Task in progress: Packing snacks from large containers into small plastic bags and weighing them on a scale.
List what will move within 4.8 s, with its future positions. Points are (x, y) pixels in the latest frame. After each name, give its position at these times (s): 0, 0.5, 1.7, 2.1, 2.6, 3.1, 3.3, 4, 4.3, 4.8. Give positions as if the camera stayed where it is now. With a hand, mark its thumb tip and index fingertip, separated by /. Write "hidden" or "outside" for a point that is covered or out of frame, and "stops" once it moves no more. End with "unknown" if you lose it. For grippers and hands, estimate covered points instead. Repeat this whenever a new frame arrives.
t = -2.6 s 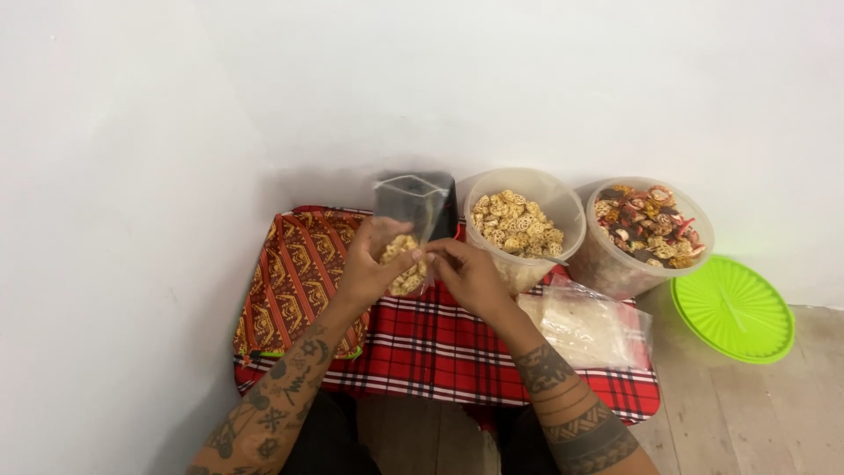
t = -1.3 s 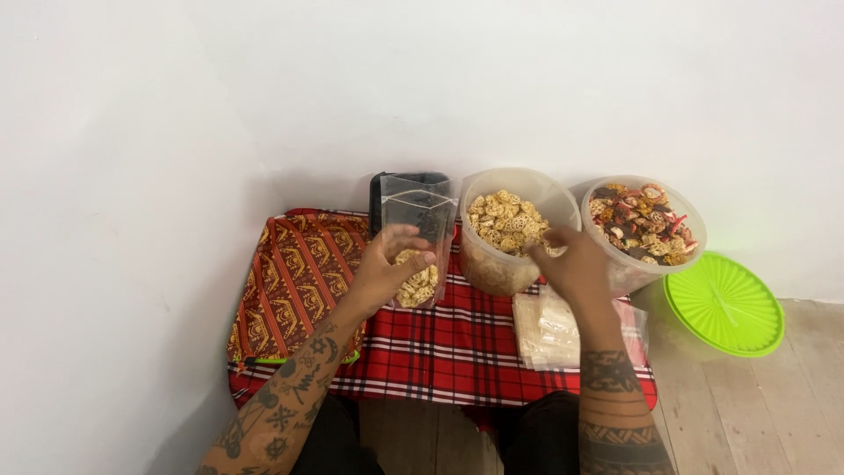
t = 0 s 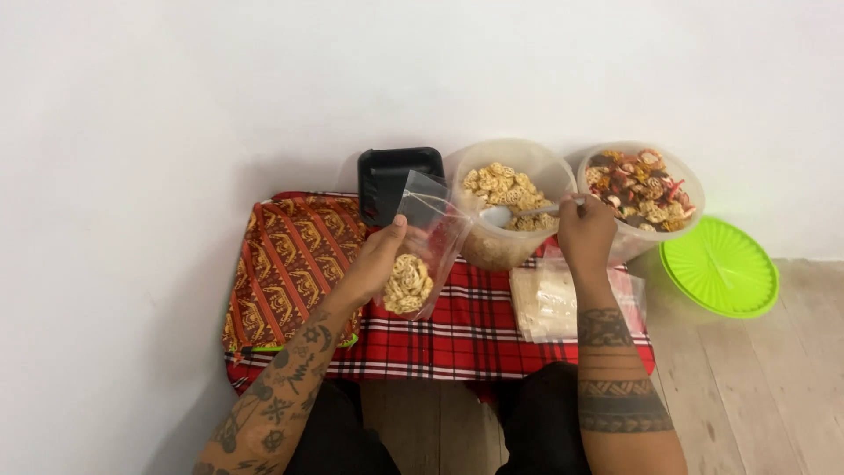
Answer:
small clear plastic bag of snacks: (422, 251) (427, 258) (432, 272) (427, 279) (428, 277) (433, 279) (433, 280) (429, 286) stops
metal spoon: (522, 214) (530, 218) (522, 218) (537, 202) (505, 217) (452, 250) (444, 253) (439, 275) stops
left hand: (395, 219)/(428, 232) (406, 227)/(429, 242) (421, 243)/(428, 263) (420, 244)/(425, 270) (421, 241)/(429, 266) (442, 274)/(438, 273) (440, 289)/(431, 274) (420, 300)/(439, 280) (421, 305)/(442, 270) (419, 303)/(442, 280)
right hand: (565, 202)/(563, 206) (538, 213)/(535, 210) (554, 207)/(547, 203) (585, 195)/(575, 192) (550, 195)/(539, 193) (483, 223)/(473, 219) (470, 237)/(461, 232) (456, 265)/(448, 262) (453, 270)/(443, 266) (449, 274)/(441, 271)

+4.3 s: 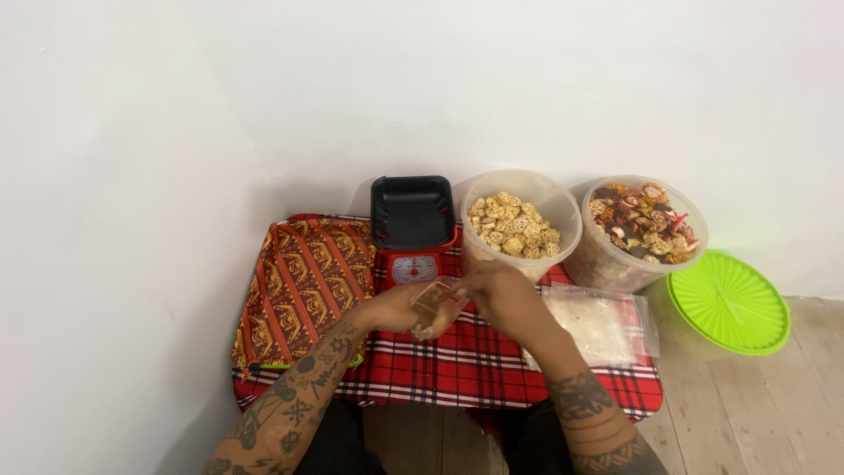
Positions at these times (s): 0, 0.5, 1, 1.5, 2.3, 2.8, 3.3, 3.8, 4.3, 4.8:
metal spoon: (448, 296) (446, 295) (461, 281) (464, 285) (453, 281) (460, 279) (455, 287) (453, 285) (456, 281) (454, 288)
left hand: (432, 328)/(452, 294) (429, 326)/(451, 304) (437, 301)/(435, 271) (463, 322)/(445, 267) (449, 328)/(451, 284) (453, 329)/(450, 285) (450, 329)/(448, 287) (451, 330)/(448, 290) (451, 333)/(445, 294) (448, 337)/(442, 298)
right hand: (463, 295)/(454, 291) (459, 298)/(451, 295) (478, 275)/(469, 271) (472, 275)/(463, 268) (464, 288)/(458, 281) (471, 276)/(463, 271) (466, 294)/(457, 285) (464, 289)/(456, 283) (469, 278)/(460, 272) (467, 287)/(459, 279)

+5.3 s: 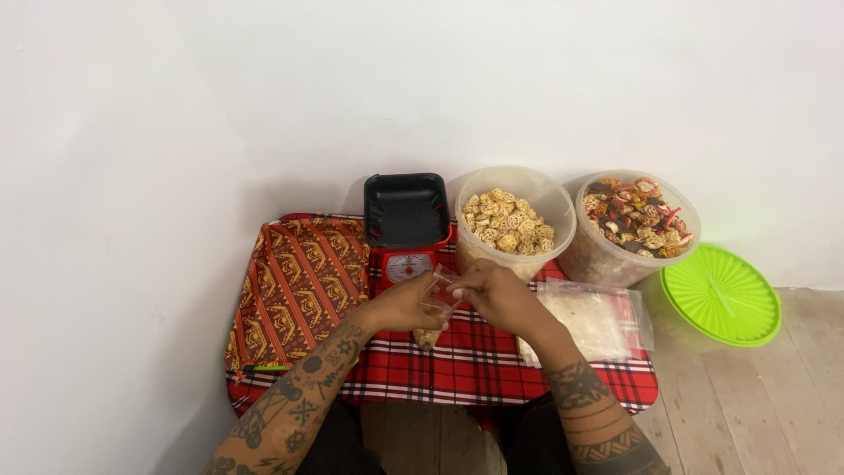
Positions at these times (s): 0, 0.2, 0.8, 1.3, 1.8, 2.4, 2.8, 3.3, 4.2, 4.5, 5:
small clear plastic bag of snacks: (435, 306) (438, 304) (435, 306) (436, 305) (437, 305) (436, 305) (437, 305) (437, 305) (444, 316) (425, 331) (422, 330)
left hand: (448, 334)/(441, 295) (444, 332)/(439, 294) (448, 331)/(440, 294) (447, 331)/(440, 292) (445, 333)/(438, 294) (447, 333)/(442, 290) (446, 333)/(441, 292) (446, 332)/(440, 293) (456, 307)/(453, 278) (444, 299)/(453, 297) (448, 306)/(455, 301)
right hand: (458, 296)/(448, 291) (462, 279)/(453, 276) (458, 291)/(449, 287) (461, 286)/(453, 284) (459, 285)/(451, 280) (461, 290)/(452, 290) (461, 290)/(451, 288) (462, 289)/(453, 289) (476, 263)/(467, 258) (471, 273)/(464, 270) (472, 272)/(467, 270)

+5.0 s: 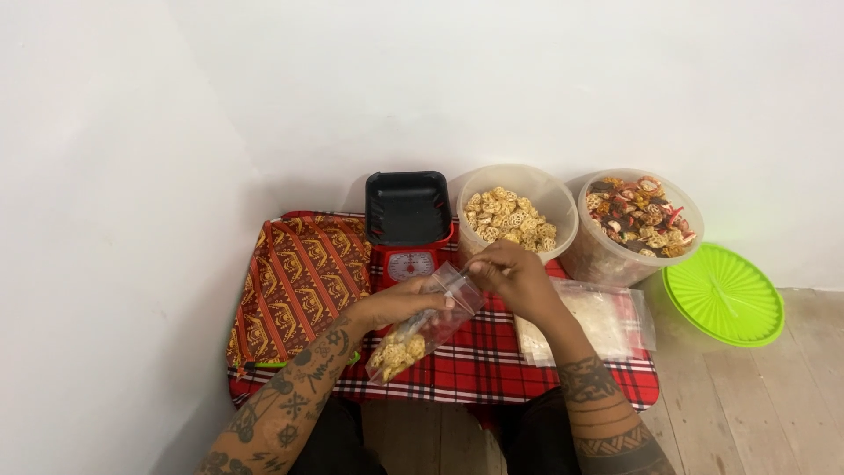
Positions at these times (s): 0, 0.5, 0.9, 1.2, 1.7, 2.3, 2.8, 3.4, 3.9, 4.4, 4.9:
small clear plastic bag of snacks: (422, 327) (420, 324) (418, 324) (408, 325) (417, 314) (431, 310) (439, 313) (436, 311) (432, 310) (447, 328) (468, 262)
metal spoon: (439, 298) (440, 300) (448, 286) (445, 279) (449, 274) (451, 279) (457, 290) (492, 263) (540, 232) (540, 245) (541, 245)
left hand: (447, 304)/(455, 299) (452, 309)/(454, 298) (453, 318)/(456, 298) (438, 320)/(442, 290) (436, 318)/(434, 290) (458, 316)/(455, 274) (453, 347)/(454, 280) (432, 331)/(433, 291) (429, 330)/(420, 296) (459, 356)/(438, 321) (483, 274)/(459, 248)
right hand: (472, 270)/(467, 267) (472, 276)/(467, 269) (475, 276)/(471, 267) (473, 269)/(470, 261) (469, 261)/(466, 255) (458, 280)/(455, 271) (475, 286)/(469, 279) (533, 235)/(530, 238) (582, 228)/(576, 227) (536, 252)/(534, 250) (546, 273)/(561, 218)

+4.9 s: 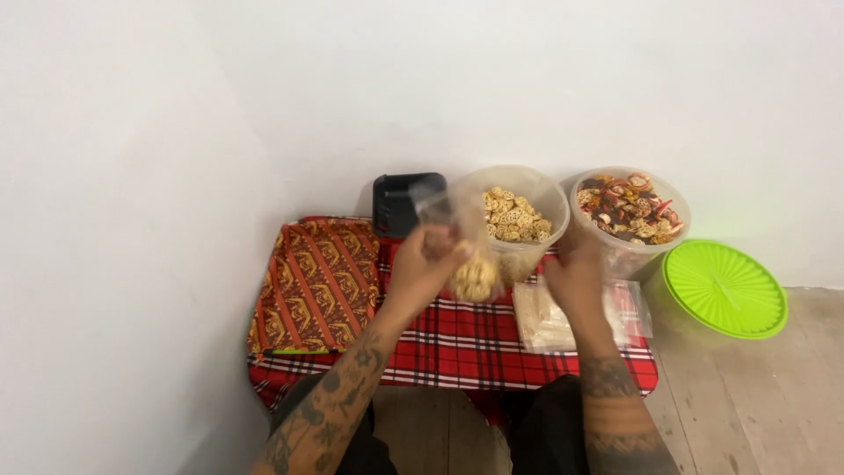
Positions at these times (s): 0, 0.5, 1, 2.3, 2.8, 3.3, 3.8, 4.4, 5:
small clear plastic bag of snacks: (462, 247) (466, 202) (414, 181) (408, 186) stops
left hand: (473, 254)/(453, 233) (458, 209)/(427, 184) (419, 208)/(384, 180) (396, 367)/(390, 341) (415, 379)/(410, 350) (421, 376)/(415, 349) (381, 359)/(376, 334) (369, 355)/(362, 332) (384, 341)/(384, 336)
right hand: (533, 255)/(546, 204) (453, 233)/(464, 203) (416, 197)/(438, 171) (480, 362)/(476, 348) (457, 367)/(454, 354) (457, 364)/(453, 355) (487, 347)/(481, 337) (479, 345)/(474, 338) (488, 347)/(482, 342)

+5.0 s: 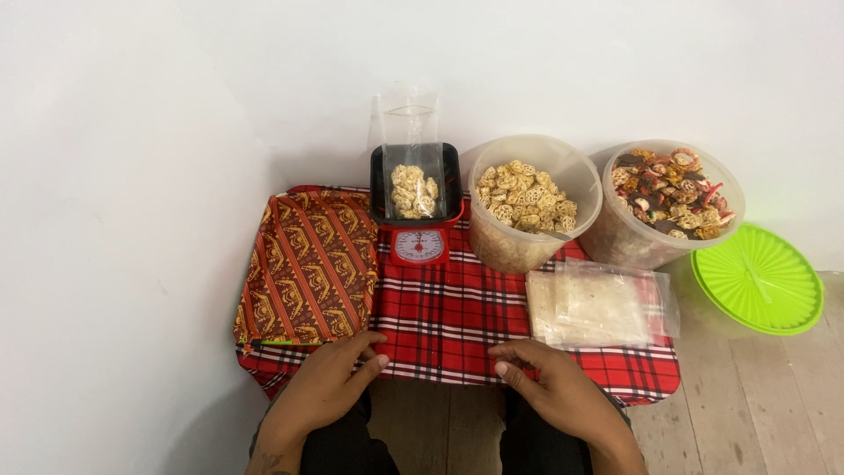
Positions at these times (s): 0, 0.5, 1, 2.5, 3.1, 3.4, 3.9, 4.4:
small clear plastic bag of snacks: (411, 164) (411, 164) (411, 164) (411, 164) (416, 159) (404, 149) (390, 222) (360, 230)
metal spoon: (554, 235) (554, 235) (554, 235) (554, 235) (554, 235) (554, 235) (554, 235) (572, 214)
left hand: (382, 356)/(383, 345) (388, 370)/(382, 344) (359, 378)/(381, 352) (405, 222)/(381, 193) (419, 187)/(387, 175) (427, 198)/(379, 167) (434, 248)/(415, 207) (393, 252)/(375, 223)
right hand: (501, 368)/(494, 359) (505, 366)/(497, 356) (514, 364)/(496, 356) (456, 189)/(459, 175) (445, 179)/(451, 169) (435, 169)/(428, 160) (441, 230)/(433, 218) (594, 207)/(597, 203)

